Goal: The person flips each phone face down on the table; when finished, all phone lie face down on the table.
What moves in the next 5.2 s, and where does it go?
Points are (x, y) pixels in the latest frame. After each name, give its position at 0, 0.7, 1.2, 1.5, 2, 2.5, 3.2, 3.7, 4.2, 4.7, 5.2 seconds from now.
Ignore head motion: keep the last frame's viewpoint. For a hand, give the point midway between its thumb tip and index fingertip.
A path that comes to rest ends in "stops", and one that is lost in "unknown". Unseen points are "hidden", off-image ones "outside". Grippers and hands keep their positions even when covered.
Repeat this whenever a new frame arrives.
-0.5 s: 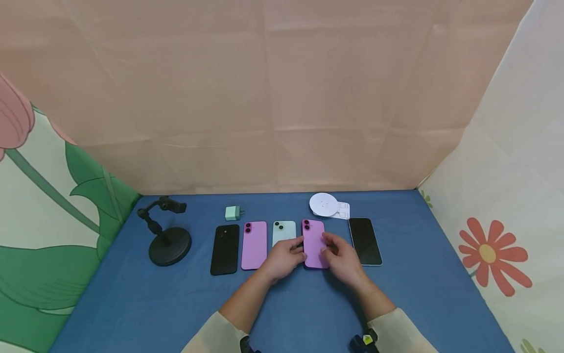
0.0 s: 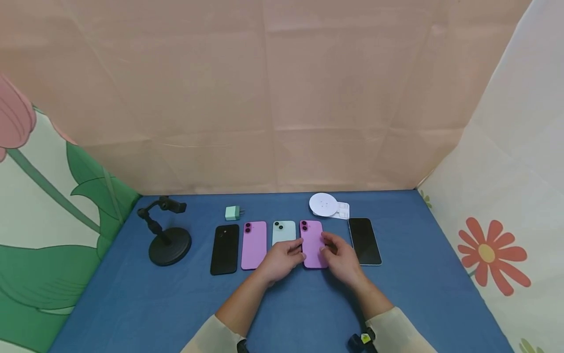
left hand: (301, 247) (302, 247) (301, 246) (305, 243) (318, 241) (329, 242) (347, 246) (355, 248) (354, 248) stops
right hand: (318, 240) (318, 239) (318, 240) (321, 240) (330, 240) (346, 238) (370, 238) (372, 239) (373, 238) (372, 234) (365, 232)

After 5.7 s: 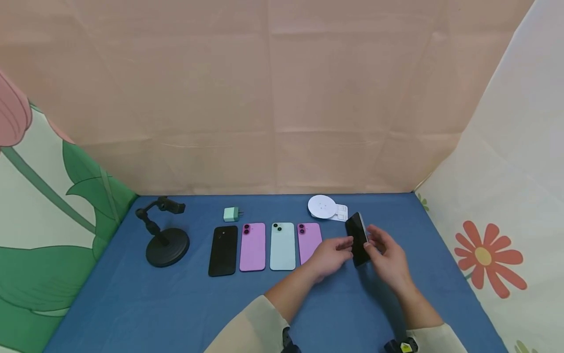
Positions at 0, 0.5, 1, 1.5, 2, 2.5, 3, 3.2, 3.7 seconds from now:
pale blue phone: (358, 239) (355, 238) (350, 238) (346, 239) (343, 240) (341, 243) stops
left hand: (350, 245) (350, 240) (346, 240) (339, 240) (335, 243) (330, 248) (331, 252) stops
right hand: (364, 235) (359, 233) (358, 232) (353, 238) (351, 241) (349, 244) stops

